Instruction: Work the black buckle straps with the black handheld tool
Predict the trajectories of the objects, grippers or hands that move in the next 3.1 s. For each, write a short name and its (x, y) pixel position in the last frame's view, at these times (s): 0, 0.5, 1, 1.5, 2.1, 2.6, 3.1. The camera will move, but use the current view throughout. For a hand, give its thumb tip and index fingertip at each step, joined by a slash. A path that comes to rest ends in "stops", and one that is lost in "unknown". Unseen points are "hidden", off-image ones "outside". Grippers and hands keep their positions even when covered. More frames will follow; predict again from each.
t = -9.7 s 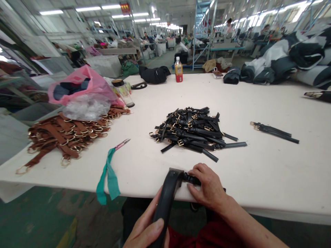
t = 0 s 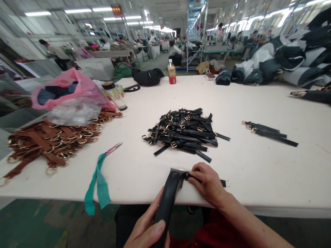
black handheld trimmer tool: (167, 203) (167, 203) (162, 206) (168, 203) (167, 200) (170, 197) (168, 195)
left hand: (164, 215)/(165, 191) (164, 216)/(164, 191) (158, 216)/(161, 191) (164, 214)/(165, 191) (167, 205)/(164, 185) (170, 198)/(167, 181) (168, 199)/(163, 183)
right hand: (190, 177)/(189, 177) (190, 177)/(191, 181) (187, 169)/(188, 172) (187, 167)/(188, 170) (197, 180)/(194, 176) stops

